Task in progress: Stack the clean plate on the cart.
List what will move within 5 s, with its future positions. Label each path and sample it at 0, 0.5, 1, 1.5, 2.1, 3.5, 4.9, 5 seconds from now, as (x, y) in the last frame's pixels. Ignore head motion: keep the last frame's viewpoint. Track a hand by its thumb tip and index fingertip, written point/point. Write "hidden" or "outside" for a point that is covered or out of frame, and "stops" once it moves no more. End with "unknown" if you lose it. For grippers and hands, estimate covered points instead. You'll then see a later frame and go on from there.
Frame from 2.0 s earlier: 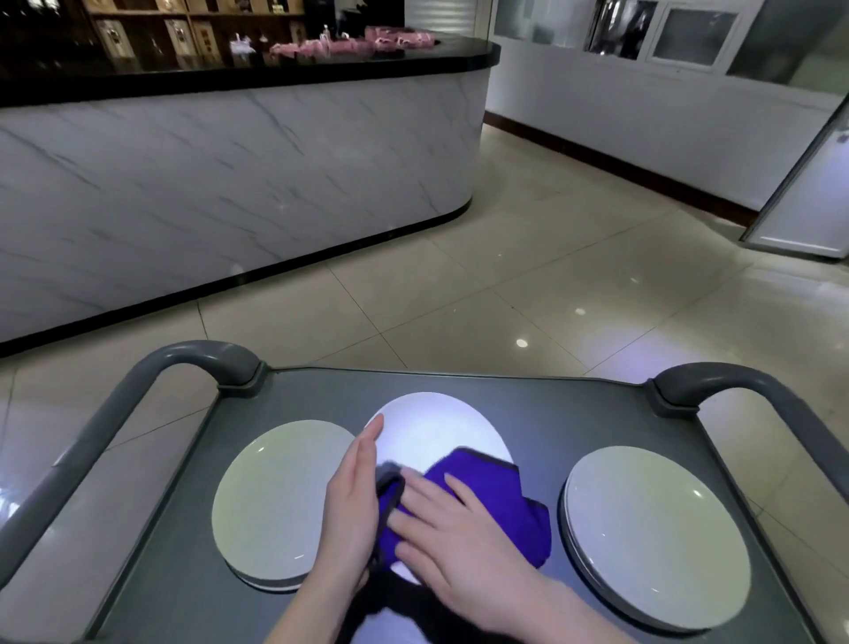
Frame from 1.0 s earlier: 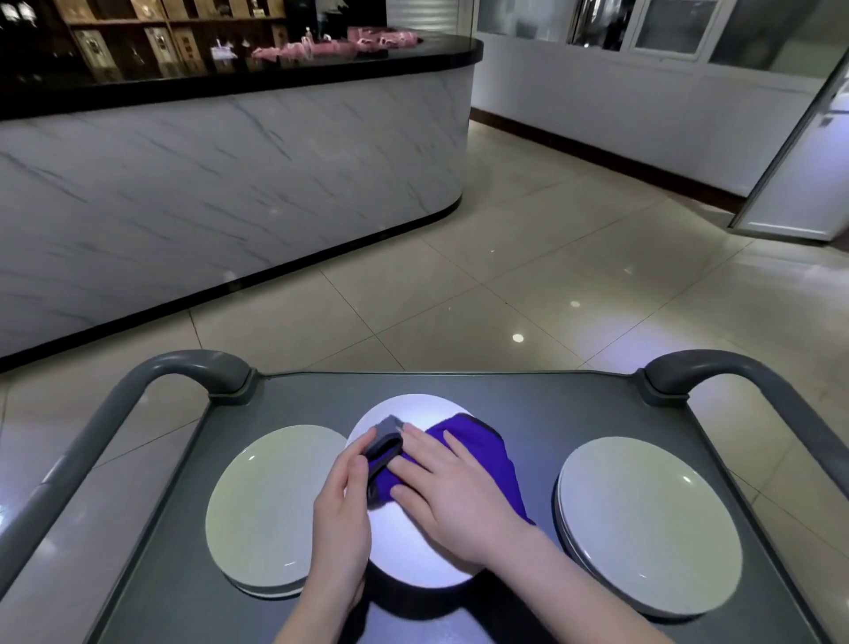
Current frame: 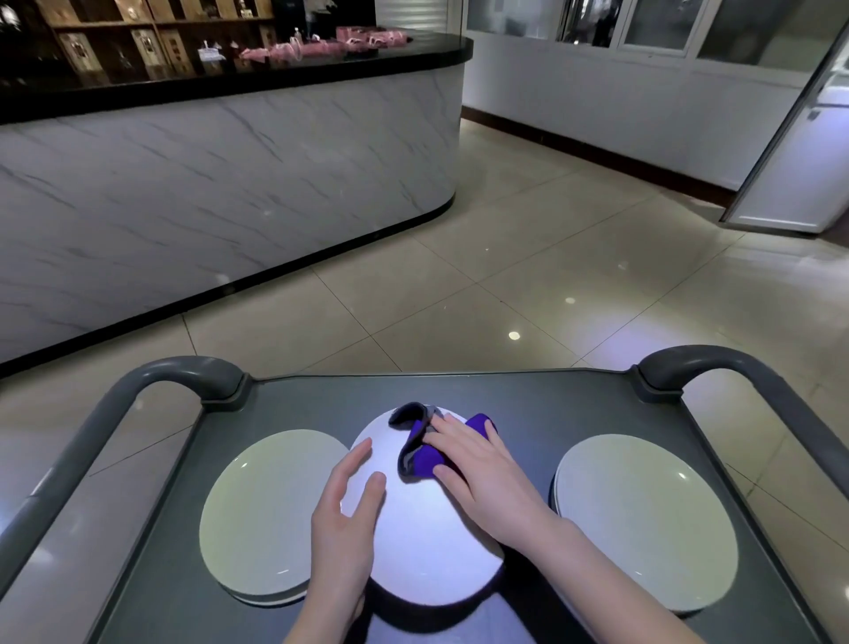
white plate: (419, 506) (397, 499) (418, 480) (423, 499) (429, 500) (424, 442) (416, 471) (413, 448)
purple and gray cloth: (440, 441) (484, 470) (503, 472) (438, 474) (495, 493) (458, 516) (473, 518) (453, 519)
left hand: (378, 474)/(375, 445) (341, 462)/(345, 437) (358, 444)/(367, 418) (345, 443)/(368, 419) (375, 450)/(381, 406) (354, 416)/(354, 400) (339, 420)/(343, 409) (345, 434)/(338, 424)
right hand: (436, 462)/(417, 437) (530, 399)/(538, 398) (477, 397)/(488, 400) (439, 512)/(427, 448) (464, 459)/(472, 442) (480, 442)/(470, 438) (469, 428)/(464, 433) (474, 437)/(466, 437)

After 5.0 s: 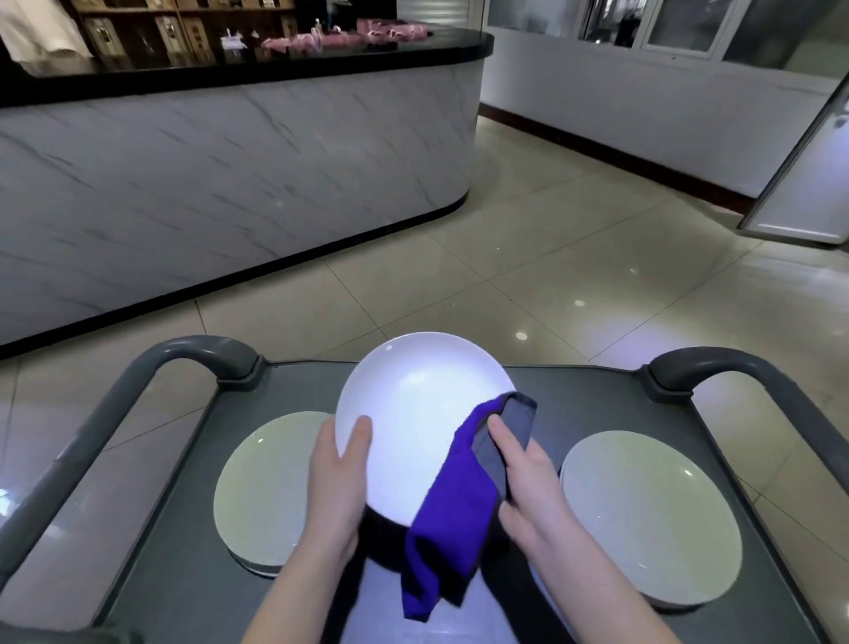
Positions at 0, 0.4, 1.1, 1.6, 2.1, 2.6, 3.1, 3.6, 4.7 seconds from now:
white plate: (424, 432) (422, 474) (425, 462) (439, 450) (427, 490) (417, 462) (424, 485) (430, 492) (440, 447)
purple and gray cloth: (460, 502) (493, 498) (493, 511) (496, 498) (501, 490) (485, 513) (492, 498) (502, 485) (488, 506)
left hand: (358, 415)/(352, 406) (375, 408)/(389, 407) (367, 409)/(379, 403) (366, 396)/(374, 389) (405, 420)/(402, 426) (361, 414)/(366, 404) (394, 407)/(401, 390) (398, 415)/(406, 433) (365, 412)/(347, 372)
right hand: (484, 423)/(476, 424) (473, 421)/(476, 428) (477, 446)/(474, 449) (487, 414)/(483, 422) (463, 428)/(473, 438) (475, 447)/(466, 456) (467, 426)/(474, 444) (464, 418)/(476, 430) (485, 421)/(503, 450)

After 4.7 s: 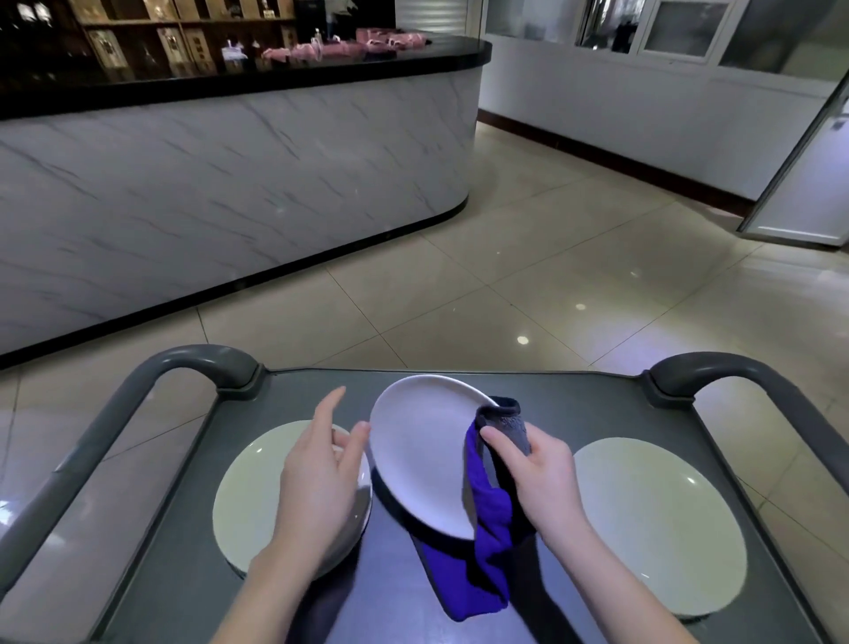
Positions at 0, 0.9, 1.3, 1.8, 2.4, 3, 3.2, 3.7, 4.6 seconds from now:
white plate: (440, 457) (391, 466) (403, 460) (395, 467) (380, 472) (376, 471) (373, 463) (359, 423) (311, 492)
purple and gray cloth: (488, 518) (452, 491) (423, 479) (422, 485) (430, 494) (451, 542) (452, 534) stops
left hand: (365, 422)/(347, 381) (338, 433)/(337, 400) (342, 433)/(345, 404) (335, 433)/(338, 404) (323, 443)/(321, 412) (306, 440)/(308, 411) (292, 443)/(292, 420) (275, 422)/(301, 420) (216, 505)/(222, 476)
right hand: (485, 430)/(504, 459) (458, 469)/(441, 466) (370, 482)/(362, 424) (387, 518)/(373, 458) (395, 523)/(383, 467) (460, 490)/(449, 440) (470, 501)/(446, 439) (433, 411)/(418, 401) (367, 460)/(352, 457)

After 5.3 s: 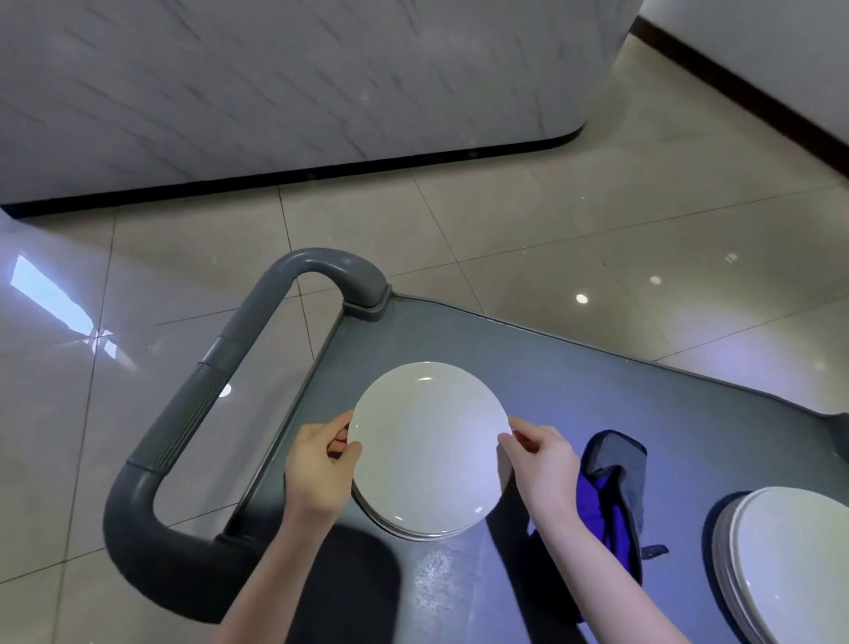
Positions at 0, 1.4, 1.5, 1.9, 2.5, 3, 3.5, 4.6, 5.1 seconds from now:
white plate: (430, 447) (399, 435) stops
purple and gray cloth: (604, 518) (604, 518) (604, 518) (604, 518) (604, 518) (589, 538) (586, 537) (663, 563) (655, 541)
white plate: (805, 578) (805, 578) (803, 592) (816, 577) (639, 461) (510, 429) (498, 443) (589, 467) (608, 468)
left hand: (346, 451)/(362, 427) (777, 615)/(742, 564) (773, 615)/(742, 563) (777, 606)/(757, 533) (604, 486)/(589, 435) (452, 406)/(450, 378) (441, 412)/(440, 383) (525, 440)/(541, 407) (563, 449)/(575, 413)
right hand: (506, 438)/(496, 424) outside outside outside (752, 537)/(762, 484) (608, 476)/(624, 458) (618, 478)/(632, 488) (643, 592)/(615, 511) (625, 456)/(640, 389)

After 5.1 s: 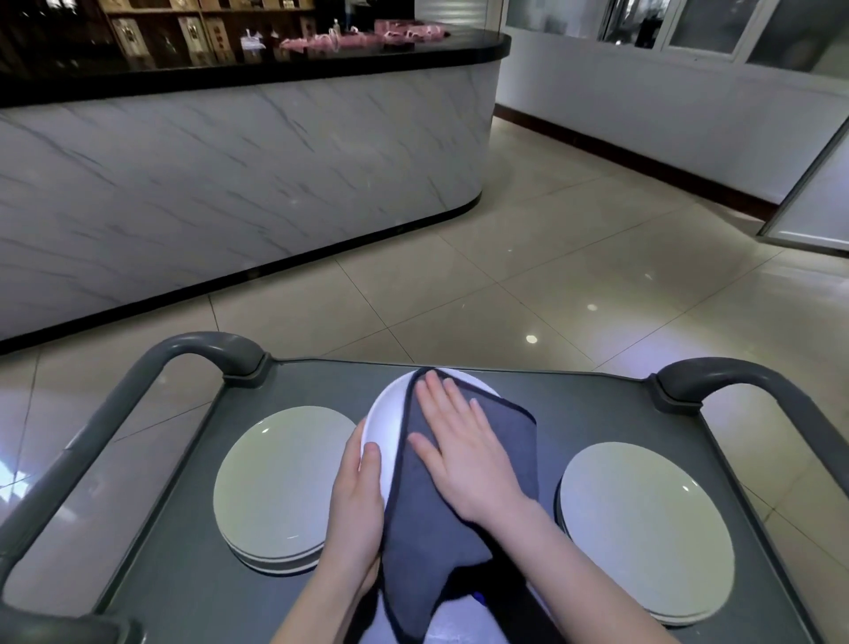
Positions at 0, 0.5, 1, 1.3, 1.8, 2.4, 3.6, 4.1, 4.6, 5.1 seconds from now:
purple and gray cloth: (448, 498) (461, 507) (453, 513) (456, 507) (451, 512) (443, 500) (488, 500) (500, 484) (502, 478) (499, 504)
white plate: (431, 454) (446, 459) (434, 460) (443, 456) (402, 451) (423, 453) (416, 476) (424, 469) (420, 472) (416, 495)
left hand: (367, 441)/(377, 410) (377, 439)/(392, 413) (354, 429)/(378, 406) (363, 433)/(388, 416) (323, 428)/(345, 406) (350, 437)/(370, 416) (332, 436)/(358, 430) (367, 436)/(373, 411) (362, 422)/(371, 413) (391, 421)/(404, 417)
right hand: (415, 434)/(422, 380) (405, 507)/(395, 447) (390, 537)/(372, 474) (383, 513)/(372, 450) (442, 474)/(443, 418) (424, 426)/(423, 378) (476, 443)/(446, 416) (480, 439)/(480, 441) (477, 459)/(477, 451) (466, 443)/(491, 454)

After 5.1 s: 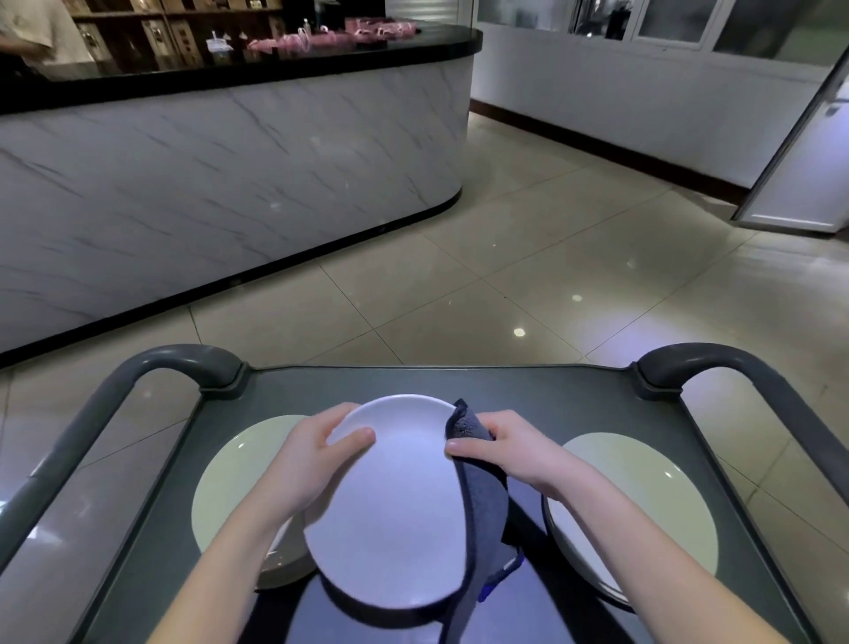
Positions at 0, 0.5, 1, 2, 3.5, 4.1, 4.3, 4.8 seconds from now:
purple and gray cloth: (483, 505) (460, 514) (484, 496) (468, 508) (484, 503) (486, 494) (490, 492) (480, 514)
white plate: (398, 501) (401, 449) (400, 497) (408, 439) (394, 502) (406, 460) (408, 514) (399, 462)
left hand: (369, 427)/(383, 422) (326, 422)/(341, 414) (357, 418)/(375, 427) (328, 410)/(338, 404) (376, 420)/(384, 428) (348, 415)/(360, 403) (386, 434)/(392, 442) (335, 420)/(347, 411)
right hand: (446, 445)/(472, 454) (459, 437)/(456, 441) (433, 431)/(467, 441) (464, 412)/(460, 420) (432, 448)/(447, 452) (455, 420)/(468, 424) (436, 455)/(451, 453) (454, 458)/(450, 452)

